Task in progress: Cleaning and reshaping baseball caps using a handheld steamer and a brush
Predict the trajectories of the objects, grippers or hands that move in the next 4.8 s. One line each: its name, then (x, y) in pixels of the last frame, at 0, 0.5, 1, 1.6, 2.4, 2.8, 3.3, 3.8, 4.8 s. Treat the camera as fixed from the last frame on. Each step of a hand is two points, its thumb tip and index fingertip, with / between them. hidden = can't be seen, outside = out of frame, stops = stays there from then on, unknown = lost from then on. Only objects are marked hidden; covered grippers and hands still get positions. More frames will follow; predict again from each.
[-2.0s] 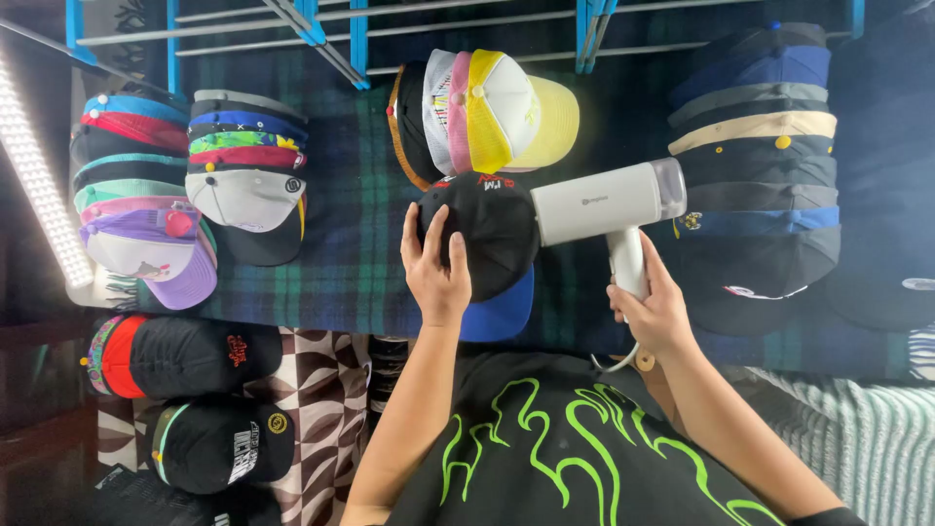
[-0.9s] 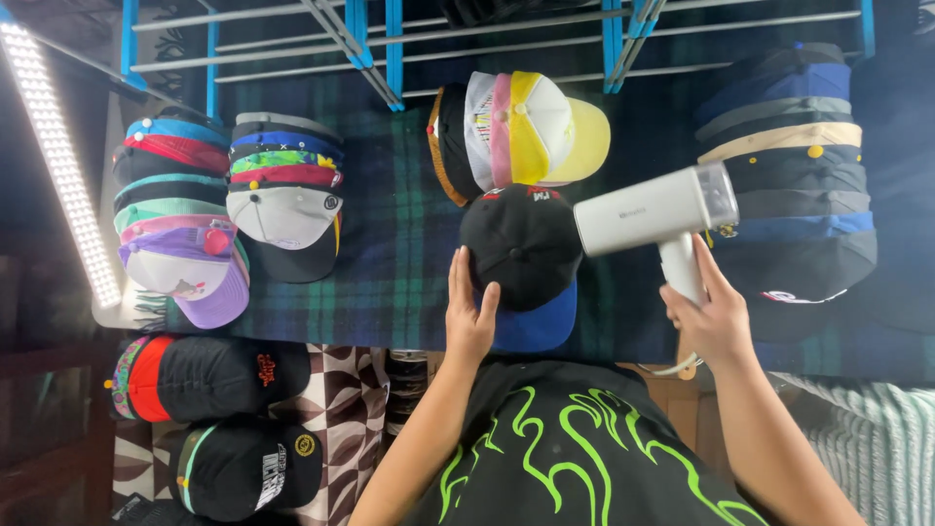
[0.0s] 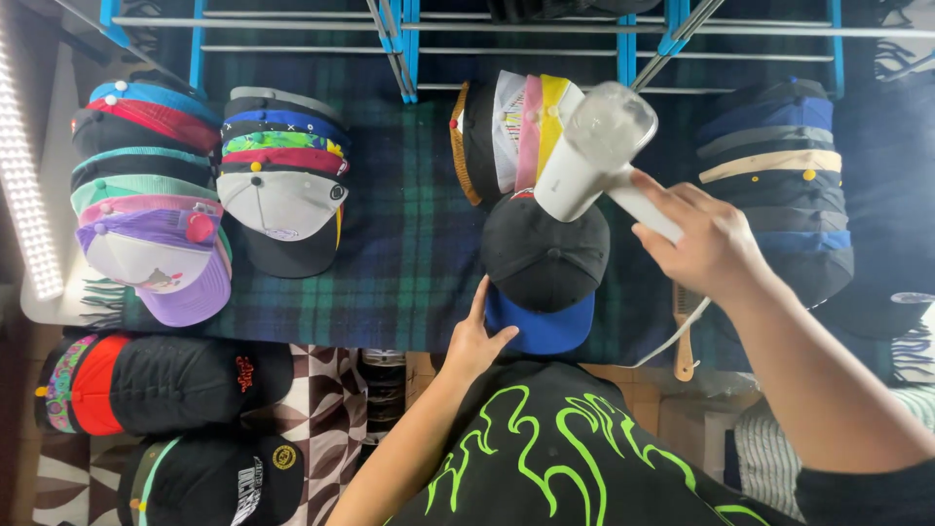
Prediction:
white handheld steamer: (596, 158) (499, 165) (420, 249) (410, 258) (568, 115) (662, 218) (673, 232) (648, 238) (654, 236)
black cap with blue brim: (544, 269) (541, 270) (549, 281) (550, 280) (545, 262) (542, 264) (561, 262) (554, 270) (554, 272)
left hand: (513, 330)/(484, 274) (508, 334)/(480, 285) (503, 342)/(489, 301) (510, 343)/(497, 304) (507, 341)/(489, 301) (509, 338)/(485, 293) (522, 221)/(515, 196) (554, 196)/(553, 180) (564, 213)/(574, 201)
right hand: (640, 229)/(638, 174) (573, 209)/(538, 170) (484, 252)/(441, 241) (426, 249)/(425, 239) (631, 125)/(606, 91) (681, 273)/(687, 237) (672, 301)/(699, 260) (653, 317)/(670, 263) (641, 304)/(659, 269)

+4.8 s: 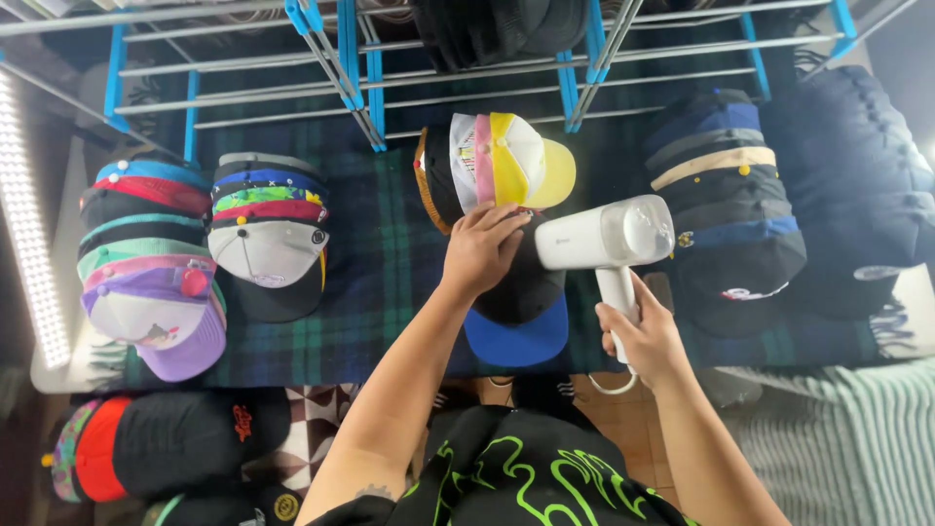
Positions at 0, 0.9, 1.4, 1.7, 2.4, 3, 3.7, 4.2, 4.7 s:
white handheld steamer: (603, 241) (587, 276) (566, 250) (536, 309) (439, 351) (571, 379) (557, 358) (442, 307) (461, 372)
left hand: (520, 231)/(527, 219) (517, 234)/(531, 225) (512, 233)/(527, 224) (517, 233)/(536, 227) (515, 240)/(531, 230) (511, 244)/(527, 229) (507, 250)/(519, 233) (482, 352)/(481, 335) (504, 401)/(499, 395)
right hand: (599, 305)/(615, 272) (556, 336)/(594, 307) (563, 315)/(588, 275) (547, 364)/(567, 330) (484, 388)/(464, 362) (561, 432)/(590, 398) (558, 420)/(582, 384) (456, 417)/(479, 354) (474, 262)/(465, 240)

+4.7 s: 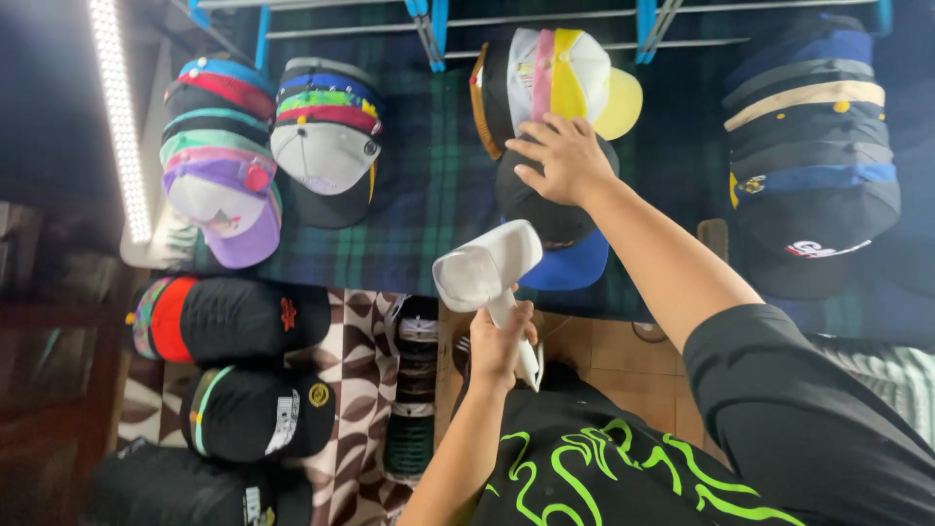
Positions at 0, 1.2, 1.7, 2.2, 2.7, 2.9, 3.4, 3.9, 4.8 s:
white handheld steamer: (489, 269) (611, 287) (578, 287) (630, 267) (489, 272) (476, 242) (479, 249) (420, 206) (449, 180)
black cap with blue brim: (557, 207) (548, 206) (546, 201) (548, 201) (556, 204) (555, 205) (552, 199) (554, 198) (574, 215)
left hand: (529, 300)/(525, 297) (611, 336)/(594, 316) (574, 329)/(560, 311) (607, 315)/(596, 286) (509, 312)/(498, 310) (502, 281)/(491, 274) (501, 291)/(494, 285) (443, 242)/(439, 240) (457, 212)/(449, 227)
right hand: (517, 168)/(511, 146) (529, 155)/(518, 139) (531, 161)/(517, 142) (531, 162)/(514, 142) (530, 161)/(515, 144) (531, 161)/(516, 142) (531, 161)/(517, 141) (621, 166)/(621, 145) (641, 248)/(629, 245)

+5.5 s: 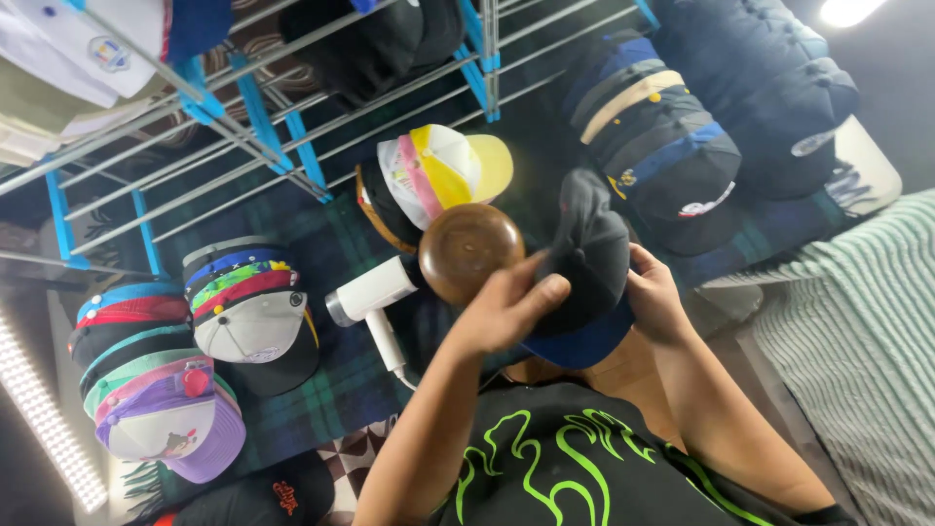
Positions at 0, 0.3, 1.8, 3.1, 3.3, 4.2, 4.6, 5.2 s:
black cap with blue brim: (581, 275) (671, 301) (681, 295) (805, 196) (852, 141) (752, 243) (687, 214) (694, 211)
left hand: (564, 281)/(572, 270) (689, 305)/(675, 300) (615, 249)/(622, 244) (775, 133)/(782, 139) (791, 105)/(806, 95) (724, 254)/(702, 244) (681, 237)/(666, 256) (691, 241)/(641, 223)
right hand: (609, 258)/(611, 245) (688, 278)/(692, 261) (786, 243)/(754, 245) outside/(885, 152) outside (848, 190)/(853, 160) (730, 234)/(730, 206) (730, 227)/(732, 182)

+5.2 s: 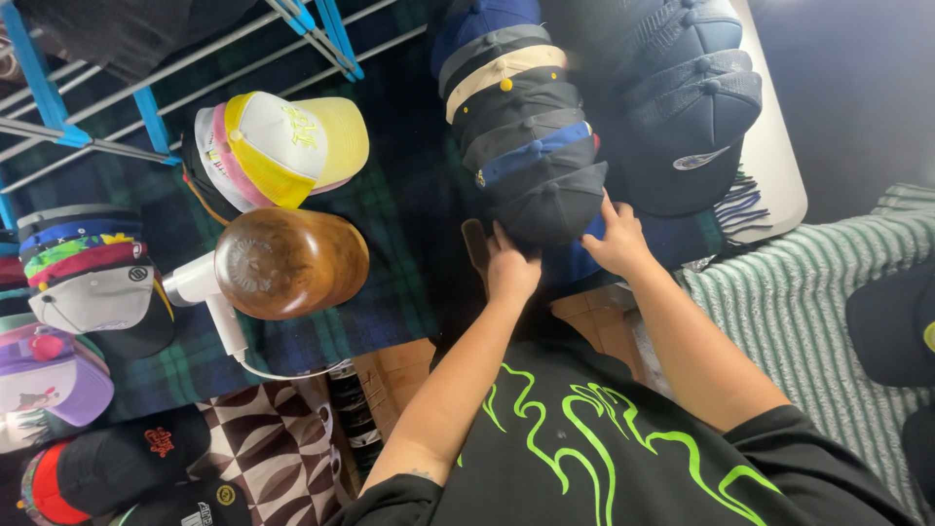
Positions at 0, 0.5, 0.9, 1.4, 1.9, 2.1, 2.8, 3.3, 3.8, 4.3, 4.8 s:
wooden brush: (478, 251) (478, 251) (478, 251) (426, 269) (360, 266) (358, 281) (385, 307) stops
yellow and white mesh cap: (292, 145) (292, 145) (292, 145) (292, 145) (292, 145) (292, 145) (292, 145) (299, 134) (345, 245) (354, 291) (286, 252)
left hand: (539, 251)/(494, 223) (516, 237)/(478, 200) (507, 234)/(474, 197) (473, 222)/(451, 218) (423, 265)/(411, 240) (406, 297)/(401, 266) (341, 325)/(344, 311) (303, 337)/(302, 322) (285, 284)/(290, 254) (351, 270)/(346, 253) (226, 263)/(238, 259)
right hand: (585, 240)/(602, 186) (582, 213)/(593, 164) (582, 219)/(596, 158) (575, 248)/(568, 230) (427, 294)/(435, 276) (422, 296)/(423, 284) (381, 164)/(390, 151) (352, 117)/(375, 109) (394, 200)/(384, 177) (392, 248)/(381, 226) (388, 228)/(389, 224)

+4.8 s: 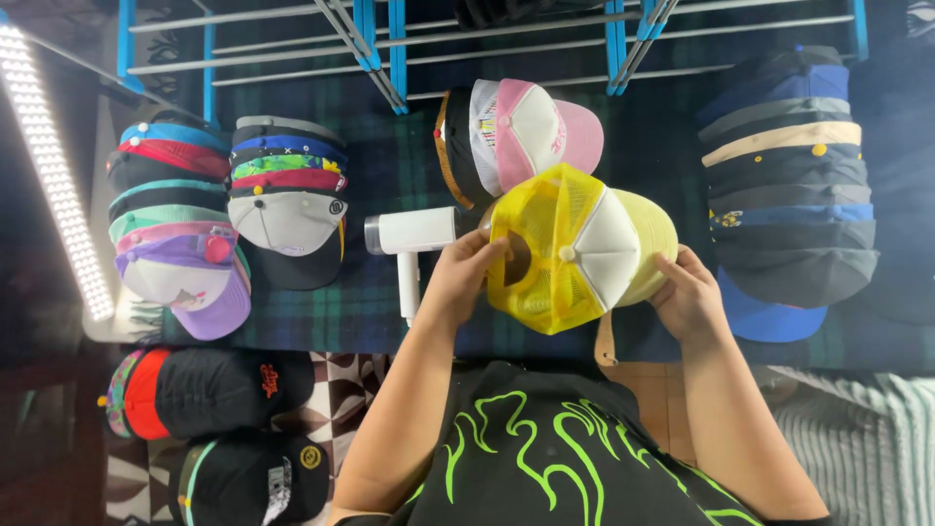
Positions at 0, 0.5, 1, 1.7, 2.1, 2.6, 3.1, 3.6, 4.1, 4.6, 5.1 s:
wooden brush: (605, 342) (605, 342) (605, 342) (605, 342) (605, 342) (605, 342) (605, 342) (608, 305) (619, 315) (595, 346) hidden
yellow and white mesh cap: (577, 248) (558, 253) (538, 268) (522, 264) (520, 267) (527, 268) (535, 260) (533, 262) (542, 266) stops
left hand: (500, 239)/(502, 238) (496, 199)/(495, 196) (527, 189)/(521, 187) (521, 213)/(523, 188) (532, 220)/(532, 197) (521, 203)/(527, 181) (485, 294)/(464, 266) (490, 322)/(468, 303) (564, 249)/(562, 214) (569, 247)/(562, 205) (569, 252)/(560, 205)
right hand: (662, 256)/(661, 251) (643, 300)/(644, 299) (549, 346)/(543, 347) (563, 251)/(592, 229) (578, 236)/(584, 208) (552, 223)/(563, 193) (592, 277)/(603, 246) (600, 312)/(617, 308) (634, 340)/(637, 331) (624, 367)/(612, 346) (495, 382)/(488, 376)

